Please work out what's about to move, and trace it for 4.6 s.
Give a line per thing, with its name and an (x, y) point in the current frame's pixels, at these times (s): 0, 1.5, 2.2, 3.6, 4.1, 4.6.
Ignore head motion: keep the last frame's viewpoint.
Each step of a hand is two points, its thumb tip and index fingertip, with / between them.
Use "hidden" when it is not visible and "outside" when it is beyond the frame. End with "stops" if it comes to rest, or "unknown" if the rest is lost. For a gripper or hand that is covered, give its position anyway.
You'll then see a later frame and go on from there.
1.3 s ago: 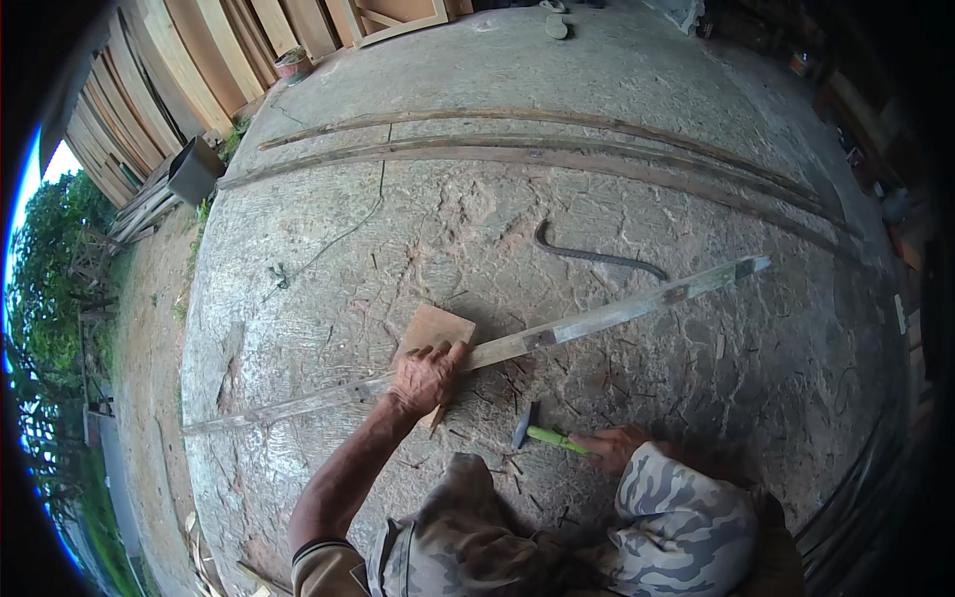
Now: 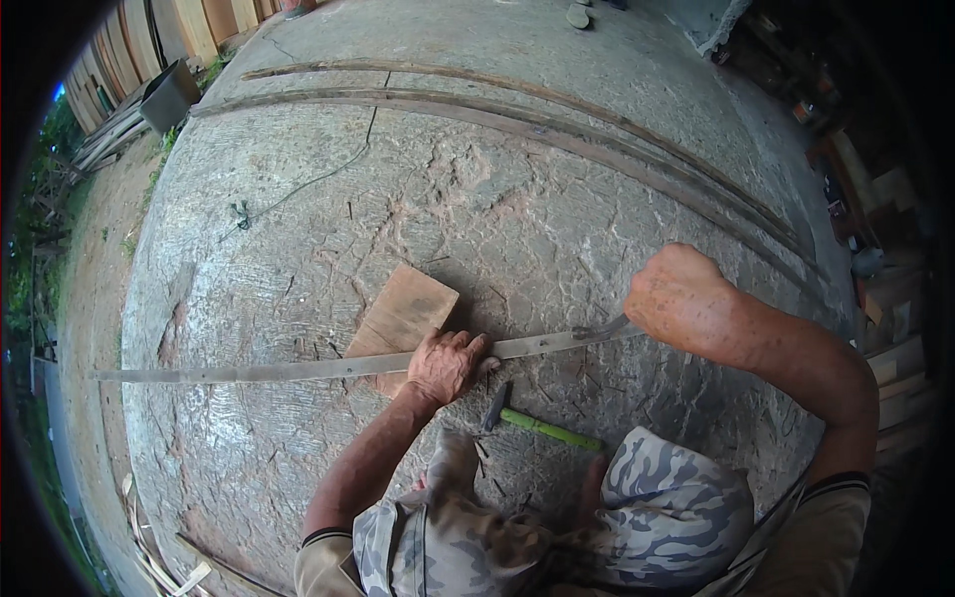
long pale wooden strip with a painted tip: (433, 358) (440, 357) (446, 378) (452, 383) (447, 380) (456, 378)
hooked steel crowbar: (618, 322) (649, 349) (587, 349) (657, 343) (627, 335) (585, 344)
left hand: (495, 363)/(484, 344) (498, 363)/(481, 347) (530, 374)/(516, 359) (526, 376)/(511, 360) (522, 372)/(500, 360) (513, 363)/(501, 357)
right hand: (667, 316)/(667, 315) (697, 366)/(684, 349) (638, 343)/(642, 341) (697, 353)/(684, 338) (683, 339)/(675, 326) (643, 327)/(606, 316)

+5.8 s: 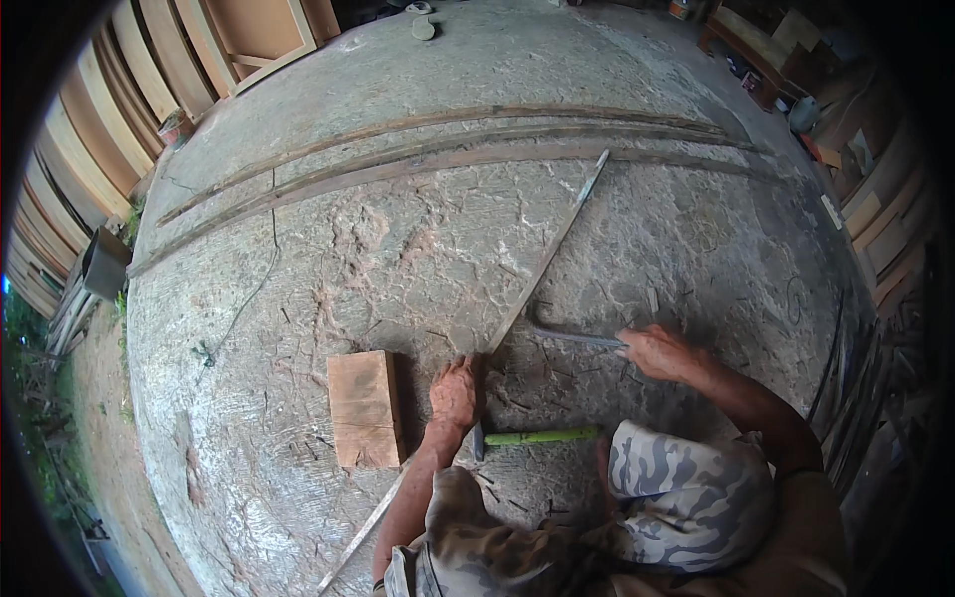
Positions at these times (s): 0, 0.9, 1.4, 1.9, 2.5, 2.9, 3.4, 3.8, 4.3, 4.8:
long pale wooden strip with a painted tip: (466, 388) (446, 409) (444, 413) (442, 387) (422, 400) (420, 397) (420, 396) (418, 399) (439, 423) (458, 388)
hooked steel crowbar: (585, 339) (559, 372) (581, 368) (566, 334) (553, 343) (556, 323) (559, 320) (534, 359) (546, 355) (558, 333)
left hand: (473, 375)/(471, 358) (432, 437)/(426, 425) (420, 476)/(408, 471) (436, 459)/(419, 475) (402, 491)/(387, 503) (401, 493)/(387, 504) (402, 494)/(386, 505) (408, 493)/(392, 505) (438, 463)/(416, 471) (551, 361)/(536, 343)
right hand: (625, 353)/(631, 349) (601, 383)/(582, 373) (632, 390)/(612, 376) (583, 382)/(578, 359) (613, 351)/(586, 339) (618, 324)/(591, 317) (618, 321)/(592, 318) (579, 378)/(560, 363) (578, 400)/(583, 389) (588, 382)/(594, 380)

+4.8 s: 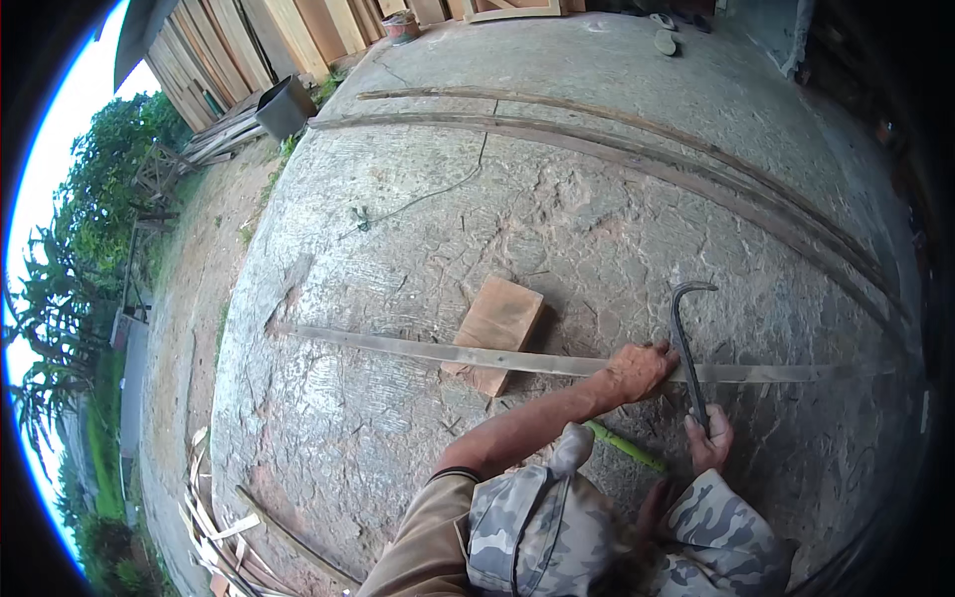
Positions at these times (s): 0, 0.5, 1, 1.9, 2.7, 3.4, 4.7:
long pale wooden strip with a painted tip: (575, 366) (501, 356) (525, 325) (513, 336) (632, 364) (780, 399) hidden
hooked steel crowbar: (688, 363) (685, 369) (670, 370) (624, 447) (597, 453) stops
left hand: (666, 385)/(662, 363) (393, 342)/(374, 342) (397, 300)/(404, 304) (384, 314)/(413, 291) (375, 292)/(395, 284) (466, 278)/(466, 266) (524, 309)/(512, 289)
right hand: (687, 419)/(691, 420) (698, 419)/(702, 417) (691, 419)/(694, 414) (653, 476)/(656, 456) (725, 392)/(726, 363) (821, 481)/(829, 437) (807, 451)/(816, 425)

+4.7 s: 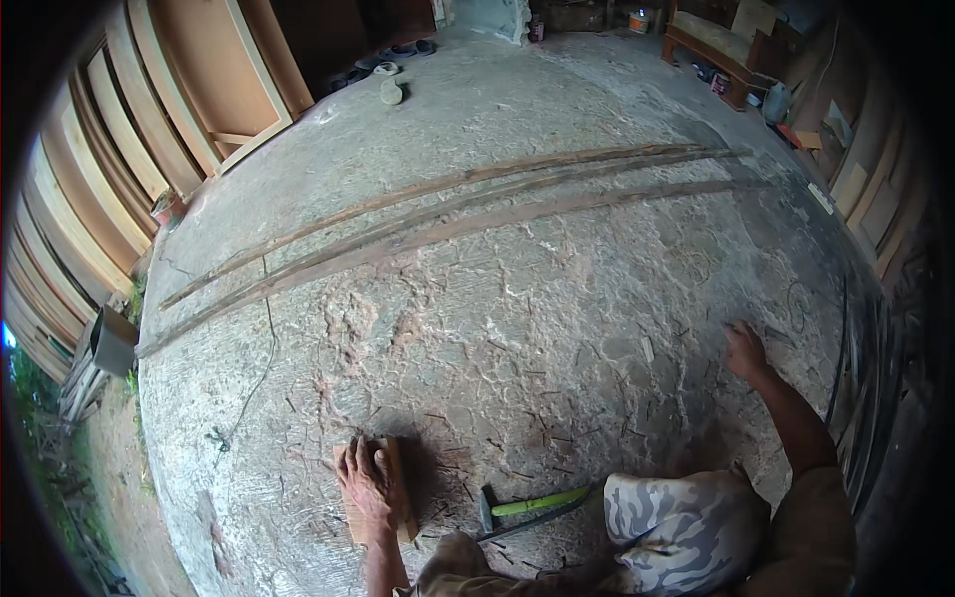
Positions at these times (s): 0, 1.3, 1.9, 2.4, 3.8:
long dark weathered wooden strip: (433, 212) (364, 244) (369, 348) (442, 443) (641, 389)
left hand: (382, 453)/(362, 439) (400, 455)/(379, 440) (386, 446)/(361, 435) (355, 460)/(382, 443) (399, 453)/(404, 442)
right hand: (733, 349)/(724, 324) (476, 211)/(466, 192) (567, 307)/(556, 286) (746, 318)/(733, 298) (531, 443)/(520, 427)

